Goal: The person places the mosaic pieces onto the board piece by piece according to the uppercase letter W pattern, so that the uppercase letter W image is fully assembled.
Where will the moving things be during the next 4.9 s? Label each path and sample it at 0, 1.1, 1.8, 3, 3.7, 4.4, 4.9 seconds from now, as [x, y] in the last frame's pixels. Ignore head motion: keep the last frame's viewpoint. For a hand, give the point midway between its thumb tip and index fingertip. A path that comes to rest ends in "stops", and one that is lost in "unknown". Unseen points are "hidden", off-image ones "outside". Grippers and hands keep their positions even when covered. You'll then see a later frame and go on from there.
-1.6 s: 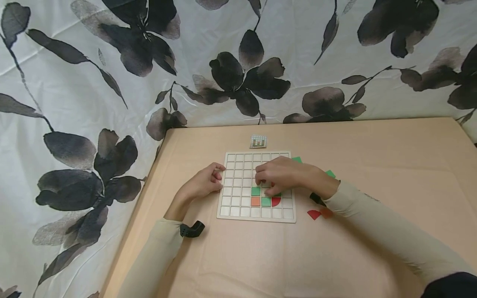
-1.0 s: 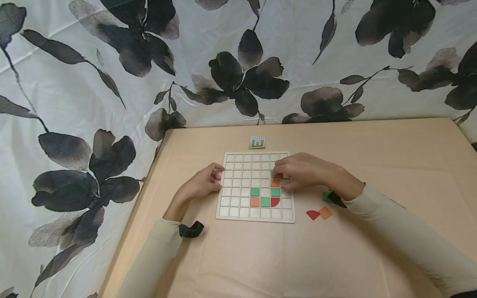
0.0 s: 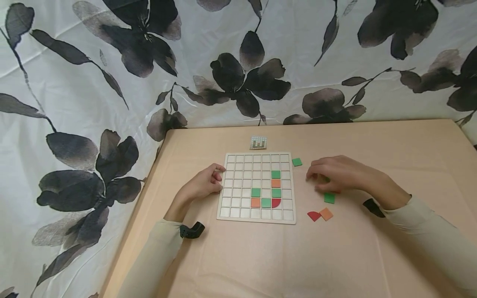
orange square tile: hidden [335, 188] [334, 188] [329, 180] [310, 176] [287, 177] [276, 178]
right hand: [313, 185] [337, 191] [336, 189] [329, 185] [312, 178] [286, 178] [274, 180]

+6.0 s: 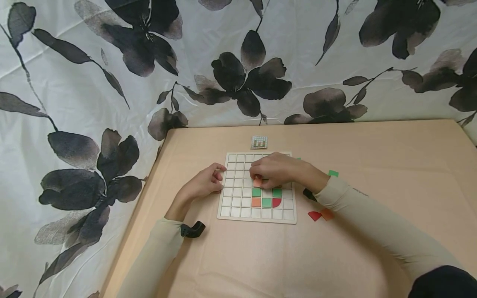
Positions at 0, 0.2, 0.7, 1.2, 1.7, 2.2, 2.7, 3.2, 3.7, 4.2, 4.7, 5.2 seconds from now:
right hand: [258, 183] [258, 182] [259, 182] [270, 179] [289, 173] [307, 174] [322, 177] [330, 183] [334, 193] [335, 198] [328, 213] [327, 211]

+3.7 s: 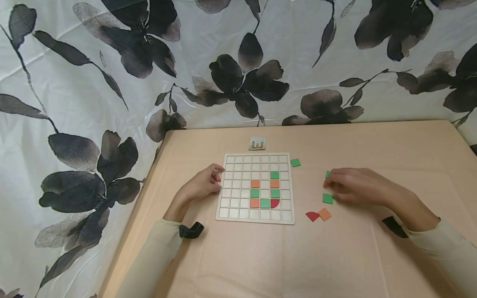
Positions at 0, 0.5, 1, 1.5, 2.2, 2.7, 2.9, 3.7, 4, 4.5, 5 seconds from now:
orange square tile: [325, 214] [325, 214] [325, 214] [320, 209] [319, 207] [318, 206] [316, 203] [294, 187] [284, 183] [266, 179] [252, 179]
right hand: [332, 193] [332, 198] [326, 214] [325, 211] [320, 210] [318, 207] [315, 205] [294, 189] [284, 185] [265, 181] [250, 181]

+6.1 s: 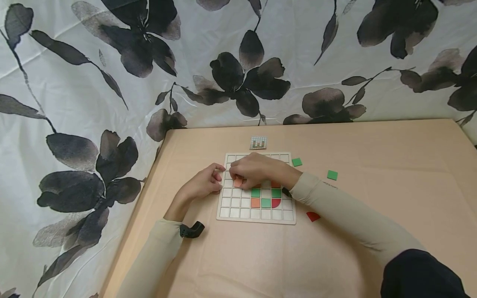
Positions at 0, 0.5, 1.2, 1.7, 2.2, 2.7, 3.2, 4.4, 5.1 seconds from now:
right hand: [238, 183] [237, 184] [254, 172] [277, 168] [298, 167] [313, 176] [328, 196] [334, 202] [329, 199]

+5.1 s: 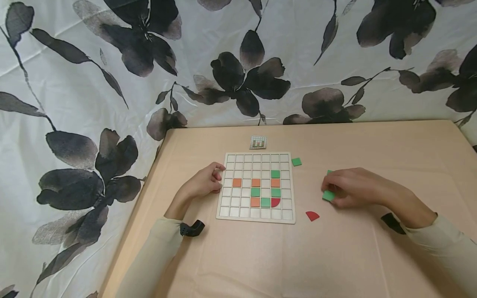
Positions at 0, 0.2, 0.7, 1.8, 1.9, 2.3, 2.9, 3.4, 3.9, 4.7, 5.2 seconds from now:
green square tile: [329, 196] [326, 194] [317, 188] [283, 186] [280, 186] [268, 188] [254, 195] [246, 200] stops
right hand: [328, 199] [326, 197] [318, 191] [283, 188] [280, 188] [268, 189] [254, 195] [247, 200] [247, 201] [273, 191] [292, 194]

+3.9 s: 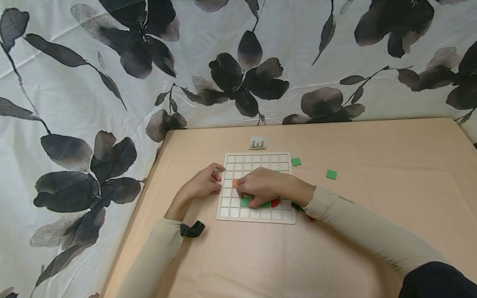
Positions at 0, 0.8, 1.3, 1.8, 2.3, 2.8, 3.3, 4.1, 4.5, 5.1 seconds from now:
red quarter-circle tile: [312, 219] [312, 219] [312, 219] [312, 219] [310, 217] [310, 216] [308, 215] [309, 204] [310, 204] [308, 199]
right hand: [246, 202] [272, 192] [291, 195] [306, 202] [312, 215] [313, 217] [311, 217] [311, 205] [311, 204] [309, 201]

